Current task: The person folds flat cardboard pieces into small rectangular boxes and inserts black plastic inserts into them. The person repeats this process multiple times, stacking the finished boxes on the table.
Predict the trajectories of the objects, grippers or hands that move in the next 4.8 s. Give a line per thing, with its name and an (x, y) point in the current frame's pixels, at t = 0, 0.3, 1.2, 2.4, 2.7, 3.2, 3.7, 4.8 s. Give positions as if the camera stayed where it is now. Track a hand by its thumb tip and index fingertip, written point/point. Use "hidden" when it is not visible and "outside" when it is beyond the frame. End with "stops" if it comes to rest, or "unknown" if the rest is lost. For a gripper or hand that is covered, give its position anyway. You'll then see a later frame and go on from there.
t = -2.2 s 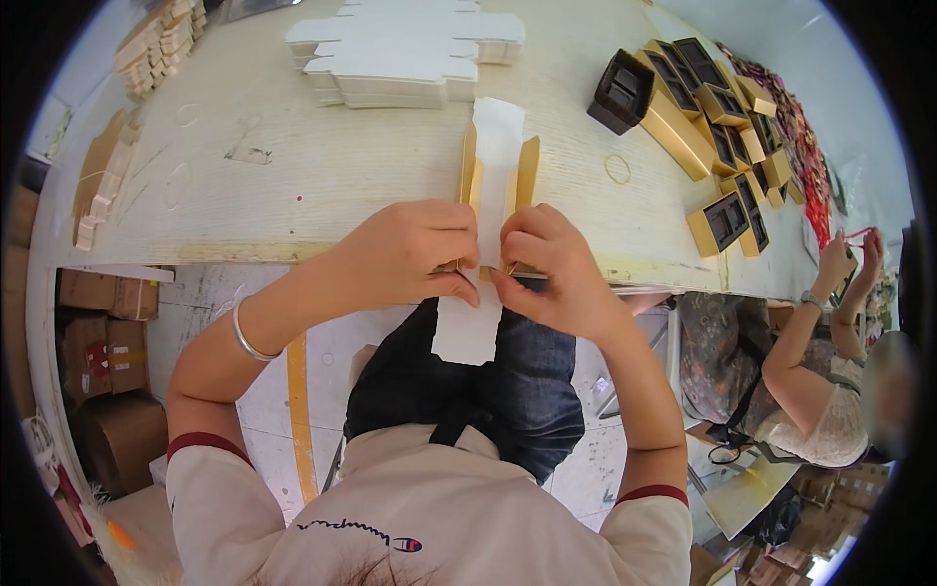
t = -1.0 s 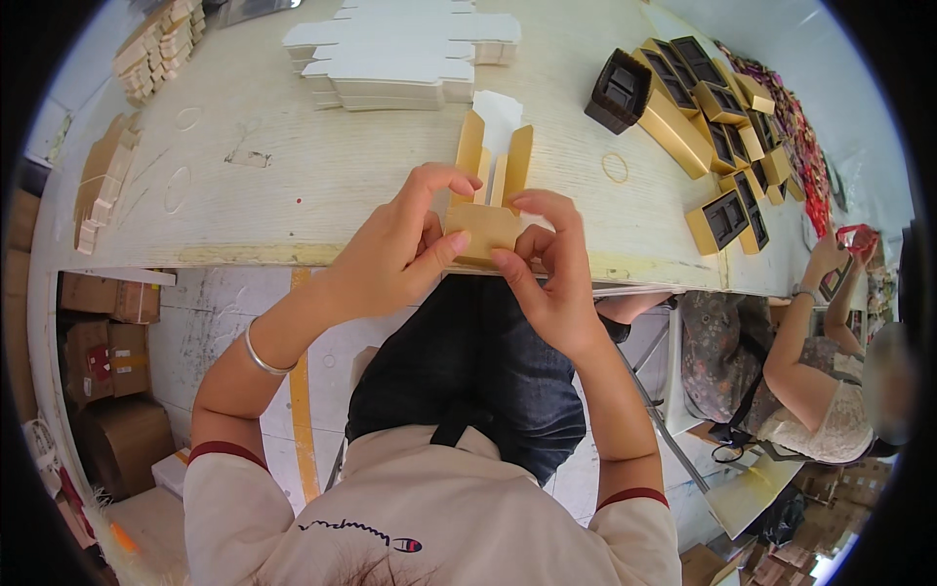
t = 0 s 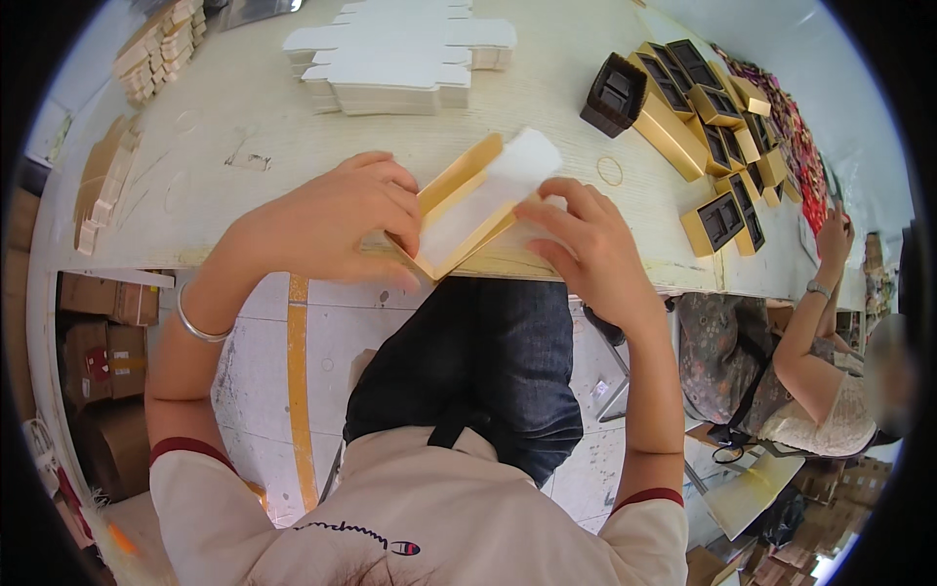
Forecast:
gold and white cardboard box: (468, 208) (467, 212) (464, 220) (481, 206) (483, 233) (467, 215) (477, 211) (460, 232)
black plastic insert: (616, 91) (616, 91) (616, 91) (616, 91) (616, 91) (616, 91) (633, 47) (467, 222)
left hand: (405, 264)/(393, 253) (427, 267)/(422, 236) (467, 285)/(462, 275) (456, 283)/(433, 262) (428, 280)/(412, 259) (428, 255)/(441, 189) (443, 249)/(458, 171) (464, 280)/(473, 172)
right hand: (536, 241)/(532, 213) (488, 292)/(472, 255) (515, 305)/(497, 270) (476, 297)/(463, 270) (541, 259)/(517, 220) (542, 228)/(538, 196) (625, 85)/(647, 90) (513, 274)/(498, 204)

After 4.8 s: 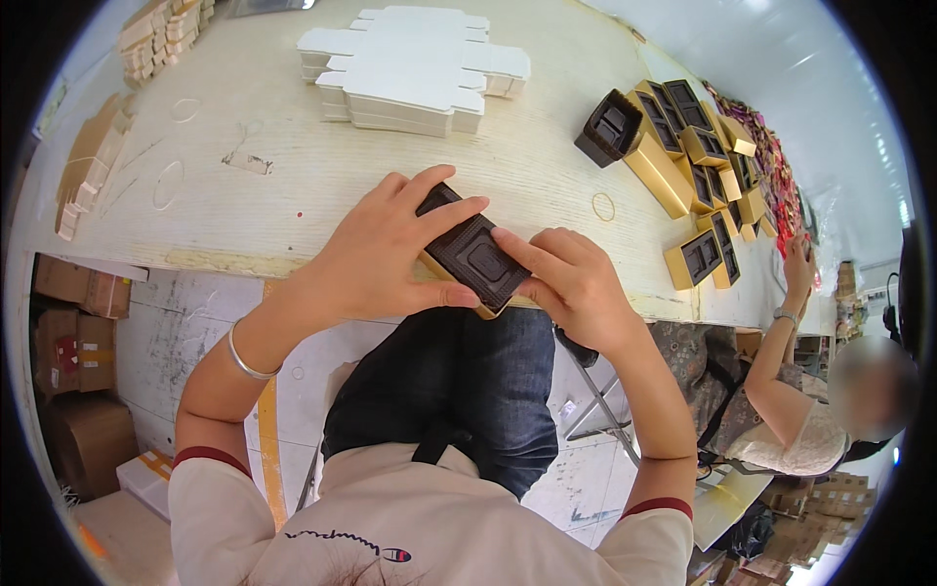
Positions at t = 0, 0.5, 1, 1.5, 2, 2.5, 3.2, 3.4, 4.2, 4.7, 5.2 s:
gold and white cardboard box: (466, 258) (463, 259) (445, 267) (441, 252) (696, 143) (722, 122) stops
black plastic insert: (471, 248) (469, 251) (455, 260) (448, 244) (711, 135) hidden hidden hidden hidden hidden hidden
gold and white cardboard box: (411, 59) (411, 59) (411, 59) (411, 59) (411, 59) (409, 53) (470, 236) (463, 246) (471, 227) (459, 294) (476, 264)
left hand: (462, 304)/(479, 198) (448, 302)/(478, 208) (429, 315)/(467, 210) (451, 321)/(457, 211) (396, 165)/(401, 105) (369, 96)/(370, 93) (464, 296)/(460, 284) (449, 316)/(462, 284) (461, 286)/(437, 260) (412, 293)/(418, 279) (446, 202)/(467, 205)
right hand: (509, 300)/(500, 232) (516, 288)/(502, 224) (498, 295)/(461, 238) (437, 325)/(459, 252) (713, 193)/(725, 166) (634, 202)/(650, 163) (512, 303)/(510, 281) (507, 302)/(508, 273) (489, 275)/(492, 241) (519, 362)/(505, 341) (498, 339)/(498, 323)

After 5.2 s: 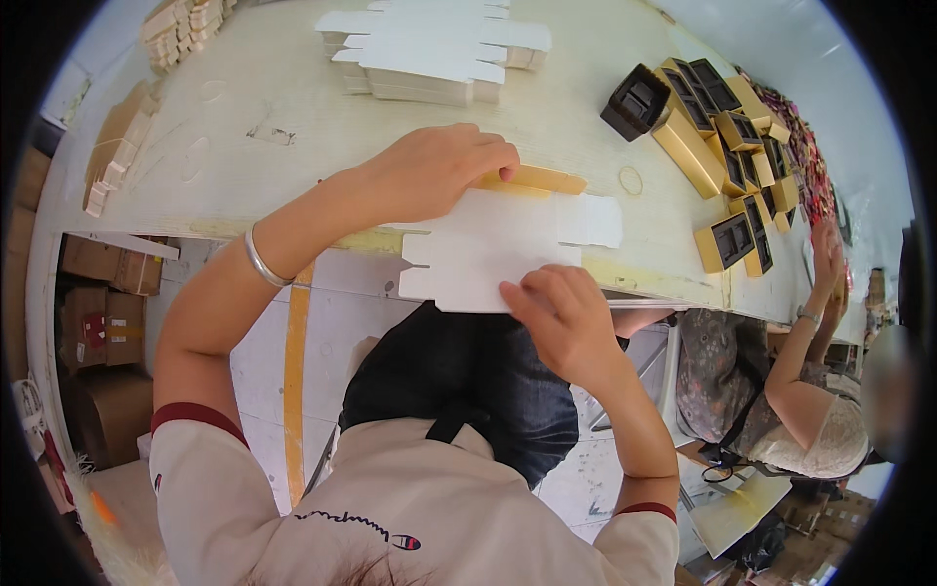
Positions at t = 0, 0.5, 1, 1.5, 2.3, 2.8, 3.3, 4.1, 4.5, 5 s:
gold and white cardboard box: (495, 234) (496, 229) (491, 215) (484, 234) (491, 218) (500, 196) (499, 199) (496, 229) (491, 221) (488, 192)
left hand: (467, 173)/(488, 177) (469, 261)/(476, 216) (466, 229)/(465, 212) (419, 308)/(475, 246) (479, 281)/(473, 262) (482, 233)/(490, 212) (470, 277)/(468, 265) (454, 285)/(469, 239) (462, 278)/(461, 266) (468, 252)/(492, 230)
right hand: (517, 313)/(516, 296) (510, 286)/(510, 262) (511, 219)/(511, 204) (505, 296)/(509, 265) (500, 319)/(487, 272) (495, 269)/(504, 245) (491, 284)/(498, 274) (560, 281)/(526, 242) (513, 282)/(514, 262) (522, 295)/(501, 242)

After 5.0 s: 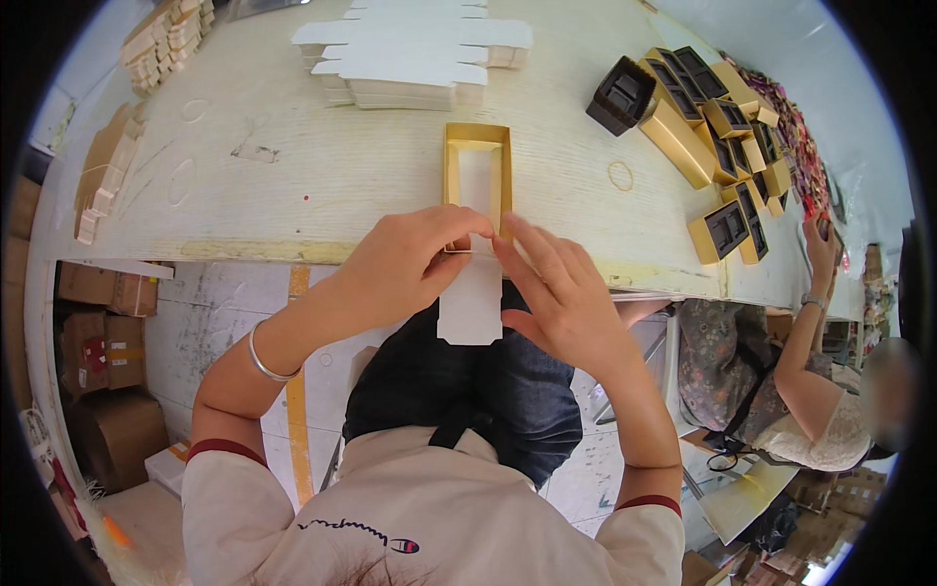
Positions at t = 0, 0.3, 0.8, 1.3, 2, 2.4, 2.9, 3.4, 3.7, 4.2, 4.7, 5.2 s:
gold and white cardboard box: (476, 198) (479, 193) (475, 184) (475, 189) (476, 217) (490, 229) (486, 244) (475, 245) (465, 243) (453, 236) (710, 86) (667, 50)
black plastic insert: (624, 92) (624, 92) (624, 92) (624, 92) (656, 63) (525, 220) (491, 233) (481, 234) (472, 233) (466, 227) (719, 79) hidden
left hand: (460, 259)/(482, 235) (459, 235)/(472, 213) (464, 228)/(460, 221) (435, 248)/(419, 229) (431, 237)/(454, 163) (446, 251)/(469, 163) (452, 272)/(489, 170) (449, 286)/(505, 173) (430, 283)/(499, 185) (449, 293)/(473, 177) (392, 100)/(395, 53) (388, 79)/(386, 73)
right hand: (517, 298)/(493, 247) (495, 248)/(494, 222) (497, 238)/(491, 222) (480, 293)/(456, 245) (639, 95)/(652, 90) (595, 228)/(591, 194) (534, 301)/(522, 244) (540, 281)/(521, 247) (527, 277)/(504, 250) (469, 311)/(483, 239) (720, 117)/(743, 83) (573, 153)/(587, 103)

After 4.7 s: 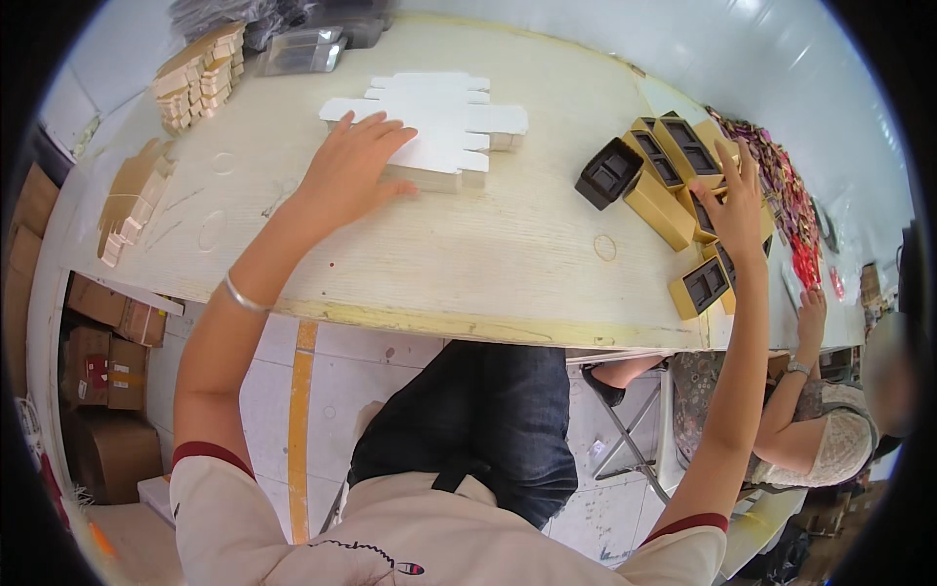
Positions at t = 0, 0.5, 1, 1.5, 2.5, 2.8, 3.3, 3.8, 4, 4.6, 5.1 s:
gold and white cardboard box: (684, 151) (644, 121) stops
gold and white cardboard box: (423, 120) (424, 124) (469, 282) (465, 276) (464, 322) (467, 310) (466, 306) (487, 322) (483, 308) (493, 292) (494, 284)
left hand: (405, 182)/(408, 139) (402, 161)/(400, 156) (467, 341)/(463, 323) (463, 350)/(458, 333) (451, 291)/(473, 282) (457, 275)/(477, 275) (453, 322)/(455, 299) (444, 384)/(482, 318) (442, 358)/(463, 328) (488, 350)/(482, 336) (474, 354)/(483, 330)
right hand: (692, 181)/(712, 145) (557, 231)/(569, 187) (511, 348)/(513, 320) (500, 345)/(501, 325) (498, 389)/(499, 357) (461, 354)/(477, 330) (467, 318)/(472, 307) (497, 362)/(502, 336) (502, 355)/(500, 331) (504, 368)/(503, 335) (507, 371)/(494, 337)

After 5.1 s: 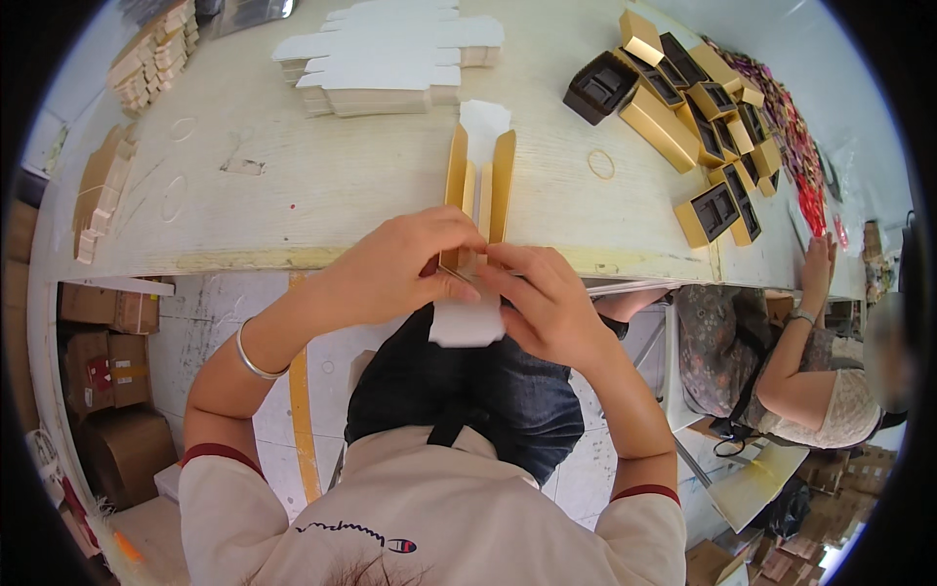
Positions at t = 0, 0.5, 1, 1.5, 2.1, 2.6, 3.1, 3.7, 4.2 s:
gold and white cardboard box: (477, 208) (478, 197) (480, 196) (491, 202) (449, 208) (458, 201) (455, 183) (458, 179) (475, 182)
left hand: (459, 291)/(468, 262) (468, 242)/(477, 208) (473, 269)/(463, 256) (457, 281)/(447, 268) (442, 276)/(438, 230) (456, 263)/(446, 241) (453, 233)/(466, 219) (449, 228)/(451, 191) (456, 247)/(453, 224)
right hand: (499, 308)/(481, 270) (482, 267)/(487, 245) (486, 274)/(484, 250) (481, 292)/(485, 276) (507, 246)/(479, 217) (493, 253)/(485, 238) (493, 252)/(470, 206) (474, 224)/(480, 219) (492, 255)/(490, 223)

